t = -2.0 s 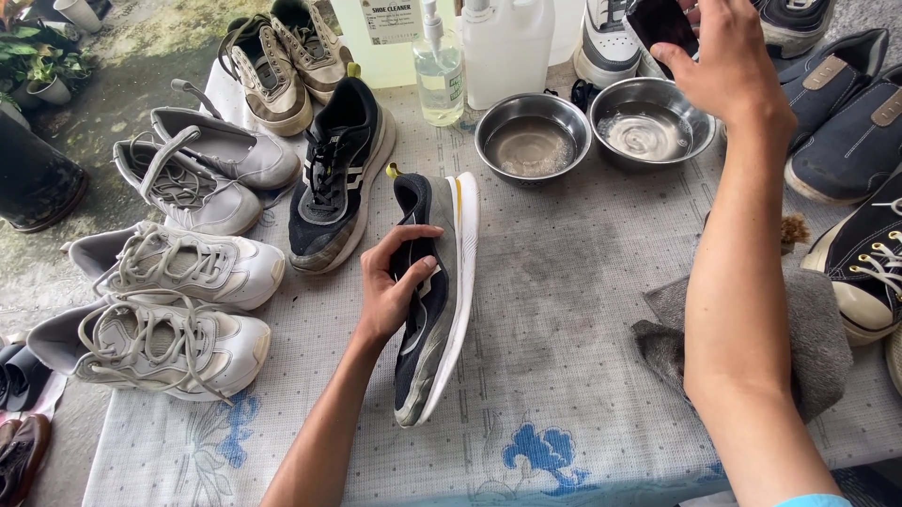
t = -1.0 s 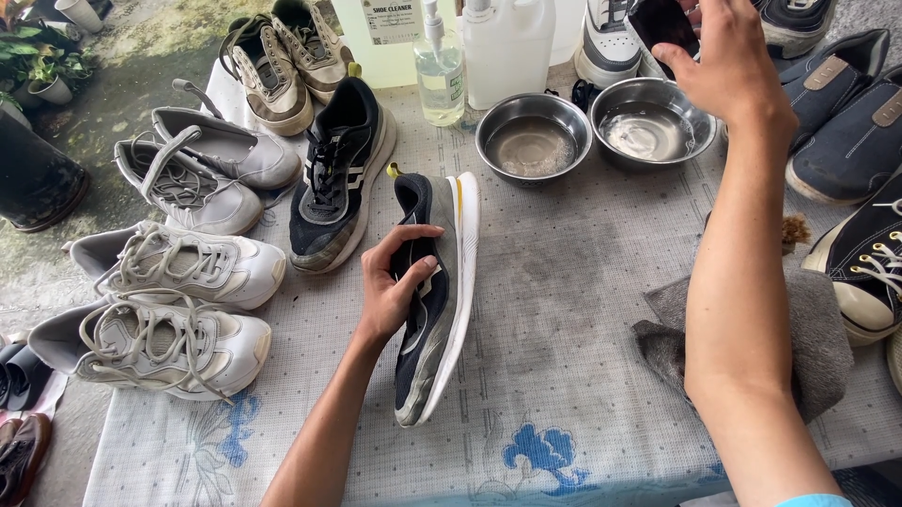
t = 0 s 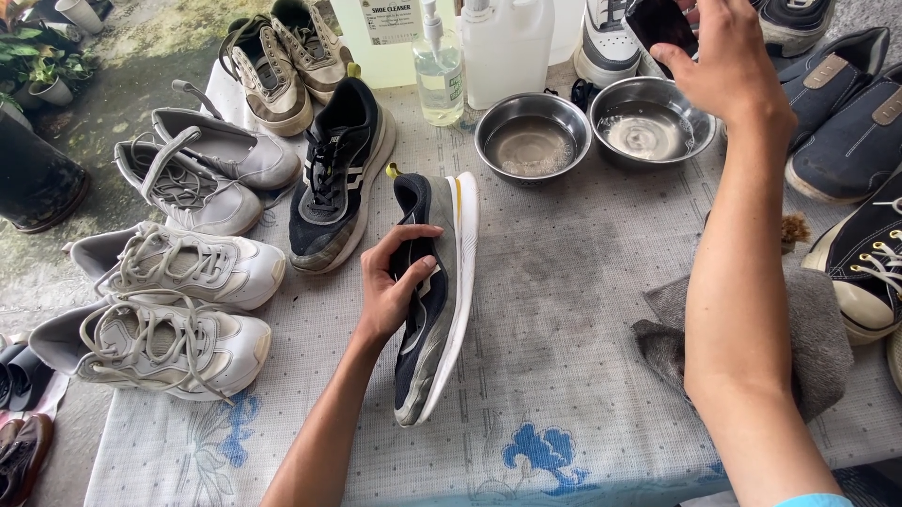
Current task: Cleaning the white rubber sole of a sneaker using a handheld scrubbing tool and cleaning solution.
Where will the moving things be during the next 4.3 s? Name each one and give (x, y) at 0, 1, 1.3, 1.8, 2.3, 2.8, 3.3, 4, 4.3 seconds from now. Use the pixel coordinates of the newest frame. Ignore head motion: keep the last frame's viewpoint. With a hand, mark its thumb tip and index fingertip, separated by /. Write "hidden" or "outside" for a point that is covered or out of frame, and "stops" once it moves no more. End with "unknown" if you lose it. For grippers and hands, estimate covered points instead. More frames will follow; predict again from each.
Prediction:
dark rectangular scrub brush: (658, 28) (660, 26) (661, 26) (692, 14) (679, 11) (681, 4) (670, 33) (681, 23) (692, 20)
right hand: (655, 49)/(679, 13) (655, 50)/(677, 9) (658, 50)/(677, 5) (682, 16)/outside (677, 47)/(681, 19) (691, 26)/outside (682, 40)/(683, 8) (694, 24)/outside (706, 15)/outside

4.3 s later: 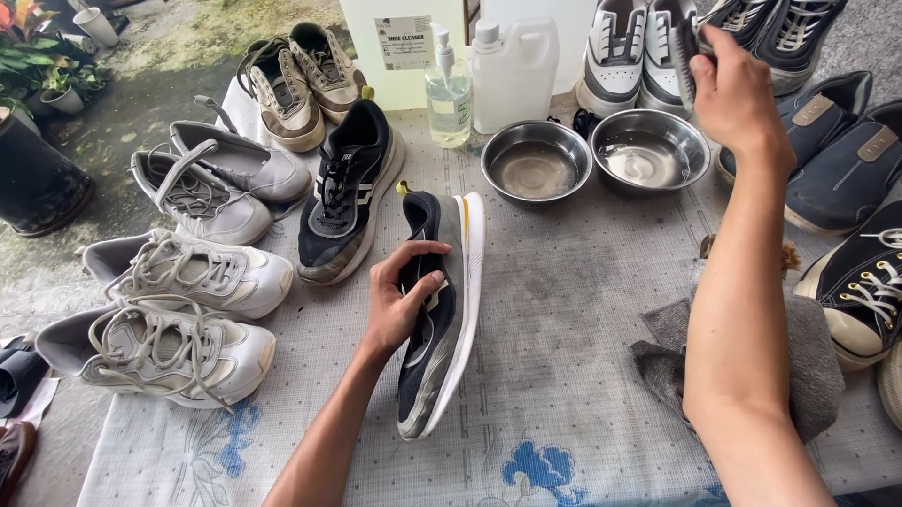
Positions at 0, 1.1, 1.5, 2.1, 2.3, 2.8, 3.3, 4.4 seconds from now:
black sneaker with white sole: (441, 314) (441, 310) (442, 308) (440, 311) (441, 312) (443, 312) (441, 312) (458, 329)
dark rectangular scrub brush: (688, 59) (672, 60) (669, 73) (677, 57) (677, 57) (657, 85) (679, 51) (683, 87)
left hand: (438, 276)/(447, 256) (439, 275)/(447, 255) (438, 273)/(446, 256) (439, 274)/(447, 256) (439, 273)/(447, 257) (439, 275)/(447, 257) (441, 274)/(448, 257) (451, 284)/(466, 271)
right hand: (701, 56)/(704, 28) (682, 77)/(675, 31) (685, 80)/(678, 39) (688, 77)/(681, 34) (688, 74)/(683, 32) (669, 90)/(659, 50) (691, 63)/(691, 23) (666, 95)/(697, 44)

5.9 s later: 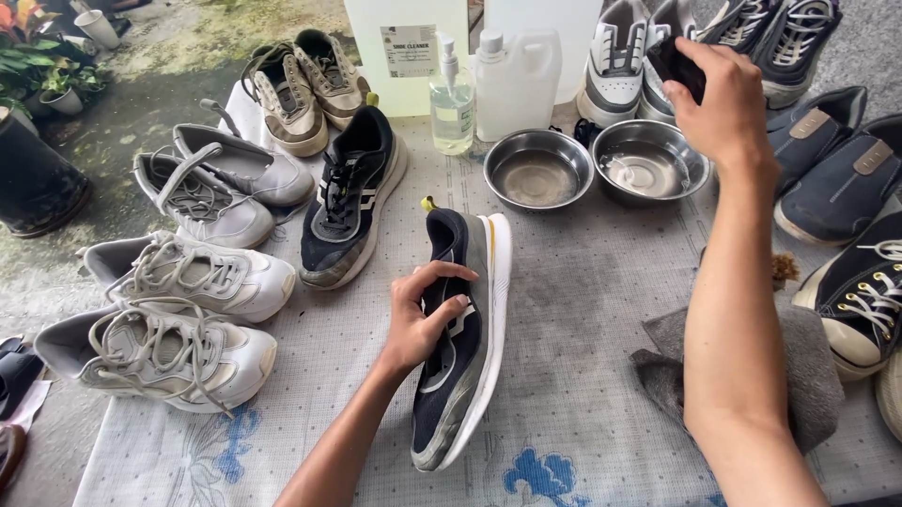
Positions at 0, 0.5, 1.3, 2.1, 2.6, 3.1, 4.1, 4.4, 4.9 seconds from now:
black sneaker with white sole: (462, 335) (465, 333) (430, 323) (426, 320) (423, 321) (443, 329) (459, 336) stops
dark rectangular scrub brush: (676, 69) (689, 61) (684, 73) (680, 79) (681, 90) (671, 88) (678, 70) (699, 48) (650, 94)
left hand: (464, 300)/(474, 284) (464, 299)/(473, 284) (418, 287)/(424, 272) (416, 312)/(391, 283) (392, 285)/(387, 284) (430, 293)/(432, 278) (471, 302)/(463, 291) stops
right hand: (670, 89)/(678, 45) (686, 80)/(691, 36) (683, 92)/(683, 36) (677, 98)/(683, 49) (677, 105)/(677, 64) (664, 106)/(664, 65) (676, 88)/(680, 44) (700, 73)/(699, 32) (660, 107)/(648, 73)

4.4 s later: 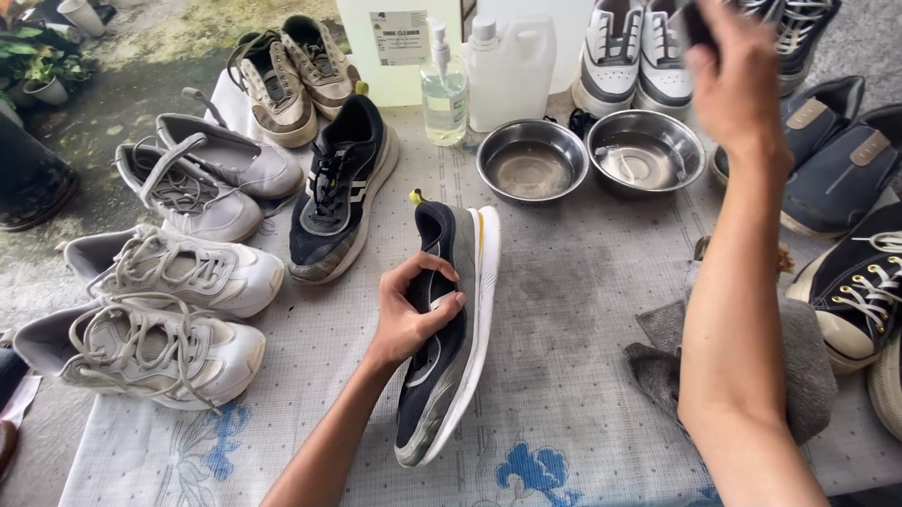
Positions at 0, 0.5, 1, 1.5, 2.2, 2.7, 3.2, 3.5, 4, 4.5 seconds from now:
dark rectangular scrub brush: (696, 31) (645, 79) (596, 126) (496, 250) (521, 274) (520, 283) (529, 284) (526, 297) (527, 292) (528, 301)
left hand: (461, 294)/(453, 282) (462, 294)/(454, 279) (465, 292)/(457, 277) (471, 297)/(464, 280) (470, 315)/(467, 299) (461, 321)/(460, 305) (466, 327)/(465, 312) stops
right hand: (697, 58)/(697, 14) (655, 93)/(644, 58) (590, 125)/(582, 84) (481, 263)/(471, 232) (528, 326)/(509, 253) (509, 343)/(504, 281) (509, 339)/(511, 282) (511, 349)/(510, 291) stops

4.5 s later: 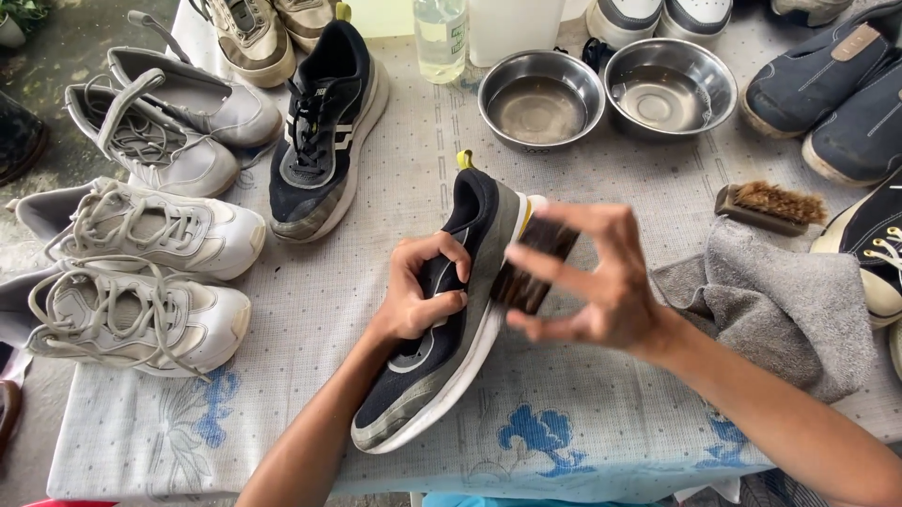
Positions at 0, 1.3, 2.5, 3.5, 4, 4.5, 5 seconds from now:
dark rectangular scrub brush: (534, 262) (538, 261) (524, 294) (543, 236) (521, 277) (534, 240) (538, 207)
left hand: (469, 296)/(464, 280) (492, 300)/(450, 285) (479, 289)/(459, 291) (469, 283)/(445, 288) (466, 279)/(439, 284) stops
right hand: (511, 313)/(513, 254) (518, 311)/(522, 254) (509, 353)/(507, 288) (519, 305)/(519, 242) (508, 329)/(504, 265) (516, 310)/(510, 245) (520, 269)/(518, 206)

